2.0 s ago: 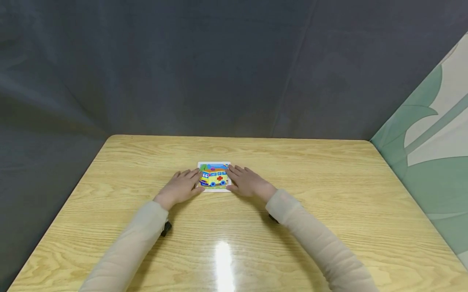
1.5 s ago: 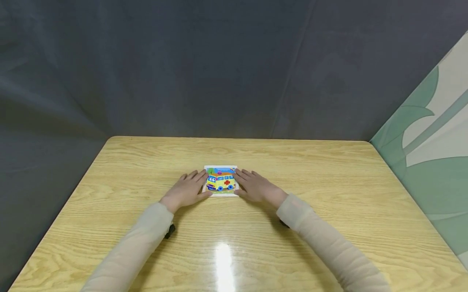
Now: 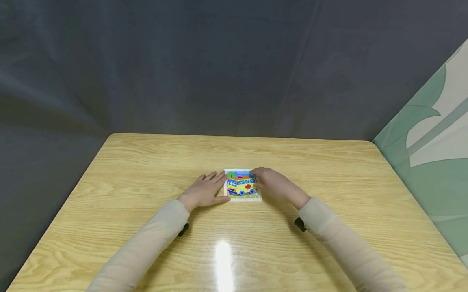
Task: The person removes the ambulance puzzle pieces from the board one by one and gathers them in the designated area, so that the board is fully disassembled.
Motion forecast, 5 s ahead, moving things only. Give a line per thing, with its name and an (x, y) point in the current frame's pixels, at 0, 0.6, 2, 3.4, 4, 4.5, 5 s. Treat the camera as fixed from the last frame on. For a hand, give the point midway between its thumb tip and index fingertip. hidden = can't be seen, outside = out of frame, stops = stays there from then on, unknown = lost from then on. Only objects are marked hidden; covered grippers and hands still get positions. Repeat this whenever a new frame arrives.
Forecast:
right hand: (257, 179) (241, 175) (238, 177) stops

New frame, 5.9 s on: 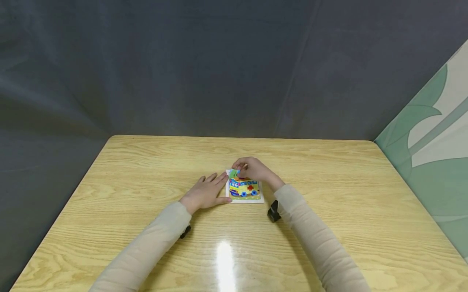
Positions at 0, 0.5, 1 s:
puzzle piece with green tree: (235, 174) (244, 165) (263, 156)
right hand: (240, 171) (250, 164) (270, 152)

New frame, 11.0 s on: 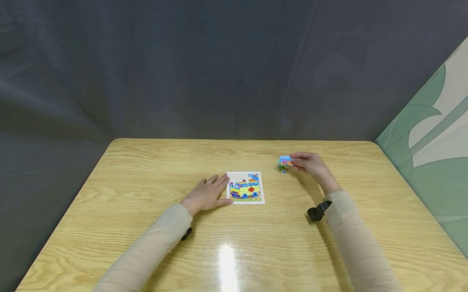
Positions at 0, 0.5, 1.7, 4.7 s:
blue puzzle piece with red siren: (286, 161) (294, 163) (304, 167) (310, 169)
right hand: (297, 159) (306, 160) (317, 165) (279, 166)

